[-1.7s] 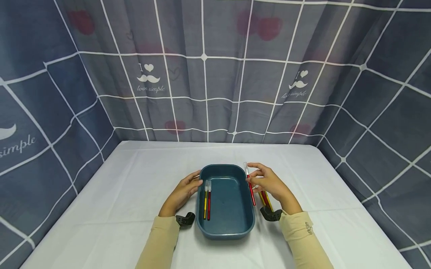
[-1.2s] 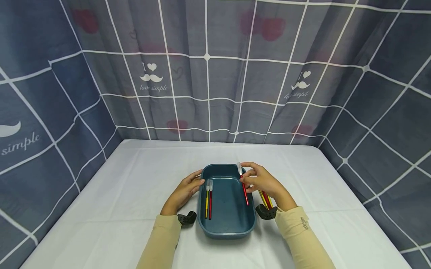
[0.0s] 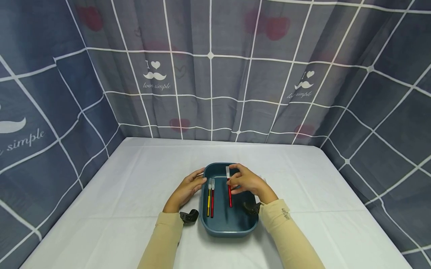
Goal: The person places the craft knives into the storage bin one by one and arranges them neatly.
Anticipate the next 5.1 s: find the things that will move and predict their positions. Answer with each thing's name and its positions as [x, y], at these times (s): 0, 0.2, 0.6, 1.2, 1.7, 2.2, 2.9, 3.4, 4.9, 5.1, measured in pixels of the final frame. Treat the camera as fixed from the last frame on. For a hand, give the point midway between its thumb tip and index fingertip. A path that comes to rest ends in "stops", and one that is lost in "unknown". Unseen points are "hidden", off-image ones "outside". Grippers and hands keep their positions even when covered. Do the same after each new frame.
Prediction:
red craft knife: [229, 188] [227, 188] [225, 188] [221, 192] [218, 195] [216, 198] stops
right hand: [227, 176] [225, 176] [222, 177] [217, 181] [215, 184] [213, 186] [213, 184] [214, 182] [248, 172] [252, 171]

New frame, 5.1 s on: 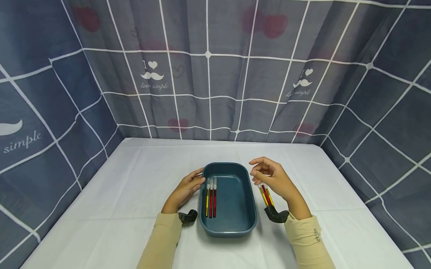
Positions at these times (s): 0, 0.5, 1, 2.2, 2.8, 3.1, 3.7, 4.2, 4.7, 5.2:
gold craft knife: [270, 197] [270, 197] [270, 197] [271, 198] [274, 198] [274, 198] [276, 191] [273, 186] [269, 185] [264, 184]
right hand: [250, 170] [267, 166] [270, 172] [267, 189] [269, 191] [270, 191] [271, 180] [268, 173] [265, 171] [260, 171]

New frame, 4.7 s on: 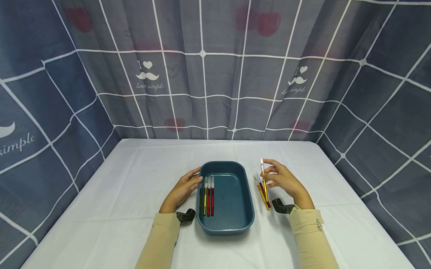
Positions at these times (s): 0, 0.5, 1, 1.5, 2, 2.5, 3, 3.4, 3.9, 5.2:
gold craft knife: [265, 182] [259, 181] [254, 183] [246, 183] [237, 182] [229, 184] [223, 186] [218, 189] [217, 193] [216, 196]
right hand: [262, 169] [256, 169] [252, 171] [242, 171] [233, 170] [226, 174] [219, 177] [215, 180] stops

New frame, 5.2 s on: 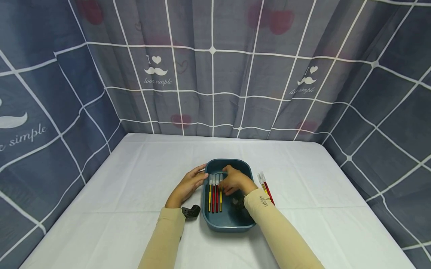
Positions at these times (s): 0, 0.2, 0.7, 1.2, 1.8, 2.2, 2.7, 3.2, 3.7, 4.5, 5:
red craft knife: [268, 191] [268, 191] [268, 191] [268, 191] [268, 191] [268, 191] [268, 191] [274, 192] [278, 191] [274, 188] [272, 182]
right hand: [219, 179] [219, 177] [222, 175] [236, 167] [257, 169] [264, 177] [267, 185] [269, 190] [273, 191] [270, 185] [267, 181]

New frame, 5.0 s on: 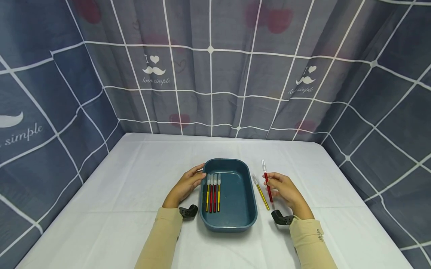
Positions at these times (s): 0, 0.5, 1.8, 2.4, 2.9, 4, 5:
red craft knife: [267, 182] [265, 180] [243, 178] [234, 180] [230, 184] [224, 193] [223, 195]
right hand: [265, 180] [262, 177] [241, 177] [232, 178] [227, 183] [221, 194] [226, 188]

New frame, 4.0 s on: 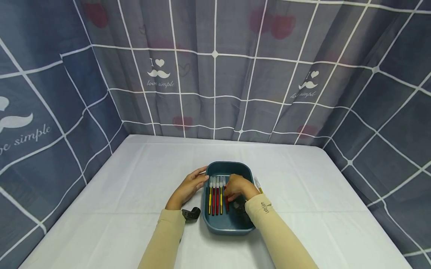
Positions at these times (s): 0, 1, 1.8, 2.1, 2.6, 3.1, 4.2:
right hand: [223, 196] [229, 190] [262, 171] [266, 172] [262, 187] [261, 195] [262, 192]

